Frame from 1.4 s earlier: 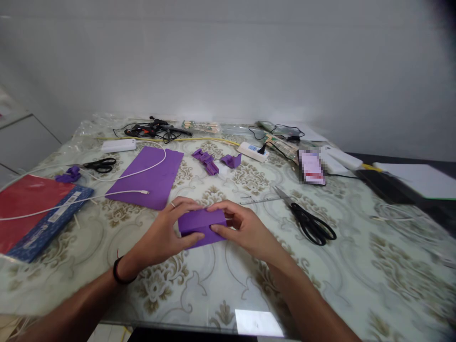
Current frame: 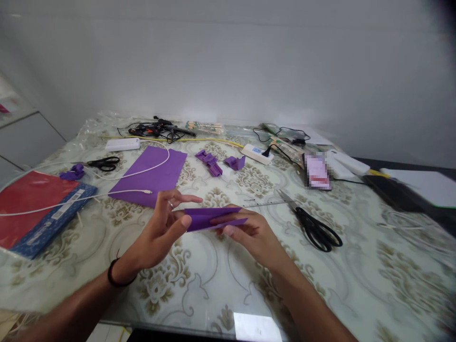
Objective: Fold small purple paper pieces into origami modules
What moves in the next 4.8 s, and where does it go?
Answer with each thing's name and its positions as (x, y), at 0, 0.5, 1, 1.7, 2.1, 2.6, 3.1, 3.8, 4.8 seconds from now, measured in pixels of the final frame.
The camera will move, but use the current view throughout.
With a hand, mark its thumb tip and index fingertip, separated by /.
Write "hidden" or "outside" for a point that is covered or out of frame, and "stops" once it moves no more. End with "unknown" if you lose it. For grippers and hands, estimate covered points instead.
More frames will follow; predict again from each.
small folded purple paper: (210, 219) (209, 216) (209, 228) (205, 244) (206, 225) (205, 231) (206, 234) (207, 224) (204, 213)
left hand: (188, 217)/(185, 205) (197, 220)/(203, 218) (205, 232)/(198, 219) (206, 234)/(207, 217) (196, 214)/(185, 220) (201, 227)/(201, 216) (200, 230)/(206, 217) (201, 228)/(204, 219) (199, 218)/(191, 199)
right hand: (221, 227)/(211, 227) (216, 228)/(213, 238) (206, 225)/(214, 228) (206, 235)/(203, 209) (211, 226)/(209, 205) (210, 228)/(204, 214) (211, 228)/(205, 217) (213, 230)/(207, 220) (207, 225)/(207, 221)

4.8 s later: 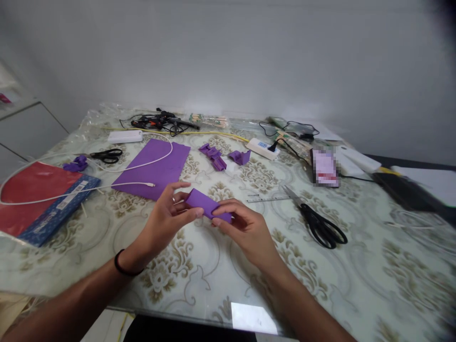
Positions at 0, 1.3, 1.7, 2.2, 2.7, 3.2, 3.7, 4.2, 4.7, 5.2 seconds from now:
small folded purple paper: (208, 206) (206, 231) (212, 218) (212, 218) (212, 218) (209, 223) (212, 221) (215, 218) (216, 219) (213, 224)
left hand: (203, 211)/(195, 192) (208, 222)/(206, 237) (210, 225)/(209, 211) (203, 219)/(204, 213) (204, 214)/(200, 211) (208, 220)/(208, 224) (208, 219)/(209, 217) (206, 221)/(208, 211) (205, 220)/(204, 218) (208, 222)/(212, 221)
right hand: (211, 219)/(211, 215) (215, 222)/(221, 233) (222, 210)/(223, 220) (218, 213)/(218, 210) (217, 212)/(219, 213) (210, 220)/(211, 221) (214, 218)/(215, 220) (219, 217)/(218, 217) (219, 221)/(219, 219) (215, 222)/(218, 222)

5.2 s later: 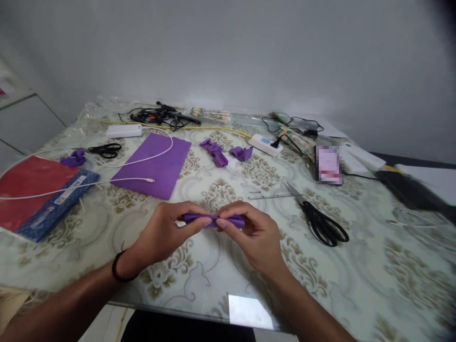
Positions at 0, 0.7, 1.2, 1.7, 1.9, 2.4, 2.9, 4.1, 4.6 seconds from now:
small folded purple paper: (214, 220) (211, 228) (214, 220) (217, 221) (217, 234) (215, 237) (207, 210) (216, 235) (204, 221)
left hand: (209, 219)/(212, 218) (207, 223)/(210, 228) (205, 214)/(206, 219) (201, 228)/(215, 230) (208, 240)/(220, 242) (204, 233)/(211, 237) (199, 207)/(198, 211) (216, 237)/(211, 244) (207, 223)/(204, 244)
right hand: (216, 219)/(219, 219) (212, 222)/(214, 227) (225, 214)/(226, 218) (226, 224)/(224, 224) (220, 235)/(216, 240) (224, 233)/(230, 244) (213, 217)/(214, 224) (226, 226)/(221, 235) (216, 215)/(214, 229)

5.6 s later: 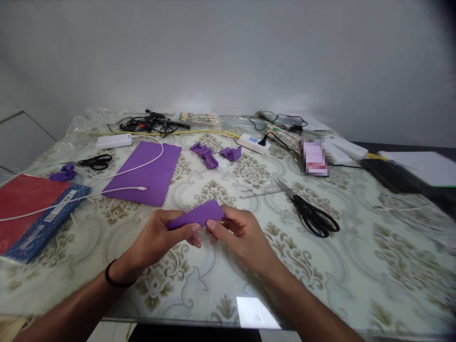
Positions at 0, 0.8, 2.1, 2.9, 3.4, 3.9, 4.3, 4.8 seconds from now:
small folded purple paper: (197, 216) (199, 222) (201, 223) (201, 226) (198, 224) (198, 224) (199, 227) (200, 206)
left hand: (200, 225)/(199, 240) (201, 230)/(205, 235) (203, 233)/(204, 245) (205, 227)/(210, 244) (203, 226)/(203, 248) (205, 229)/(204, 241) (206, 232)/(202, 254) (194, 217)/(188, 226)
right hand: (205, 221)/(210, 231) (207, 225)/(210, 225) (201, 224)/(214, 234) (202, 220)/(209, 234) (212, 212)/(206, 220) (201, 225)/(210, 231) (207, 220)/(218, 232) (215, 207)/(223, 222)

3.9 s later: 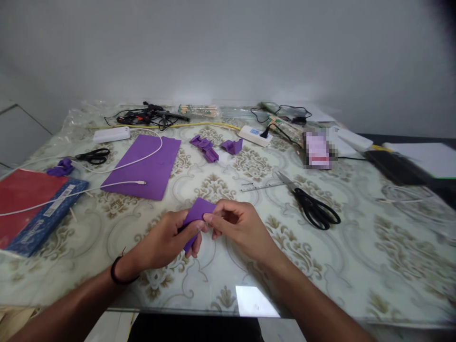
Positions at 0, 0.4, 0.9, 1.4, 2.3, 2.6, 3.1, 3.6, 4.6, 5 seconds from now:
small folded purple paper: (197, 218) (198, 220) (200, 199) (201, 209) (195, 206) (198, 207) (189, 202) (213, 196) (201, 213) (202, 213)
left hand: (205, 222)/(204, 235) (206, 226)/(202, 247) (194, 211)/(187, 220) (200, 221)/(198, 233) (192, 216)/(188, 222) (196, 219)/(194, 228) (189, 213)/(182, 226) (181, 203)/(174, 212) (189, 204)/(187, 209) (189, 205)/(190, 184)
right hand: (200, 218)/(210, 225) (206, 214)/(218, 226) (215, 200)/(222, 215) (197, 218)/(207, 226) (210, 218)/(214, 224) (206, 217)/(206, 218) (220, 215)/(221, 216) (219, 196)/(225, 209) (206, 210)/(206, 203) (209, 208)/(205, 193)

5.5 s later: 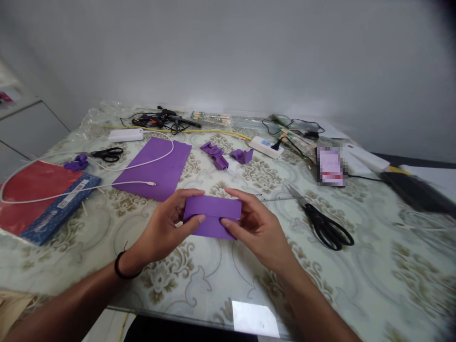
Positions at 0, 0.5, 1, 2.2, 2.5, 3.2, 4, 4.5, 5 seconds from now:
small folded purple paper: (212, 218) (212, 219) (195, 214) (206, 227) (206, 228) (209, 226) (210, 229) (204, 215) (204, 215)
left hand: (203, 216)/(204, 195) (204, 213)/(203, 196) (200, 206)/(188, 189) (200, 212)/(211, 216) (202, 216)/(214, 218) (207, 228)/(207, 218) (213, 228)/(211, 237) (209, 216)/(206, 224) (207, 214)/(200, 226)
right hand: (220, 219)/(220, 193) (219, 220)/(216, 201) (211, 227)/(210, 227) (216, 231)/(215, 212) (216, 233)/(217, 219) (217, 221)/(225, 227) (212, 219)/(210, 224) (208, 221)/(214, 235) (205, 225)/(211, 237)

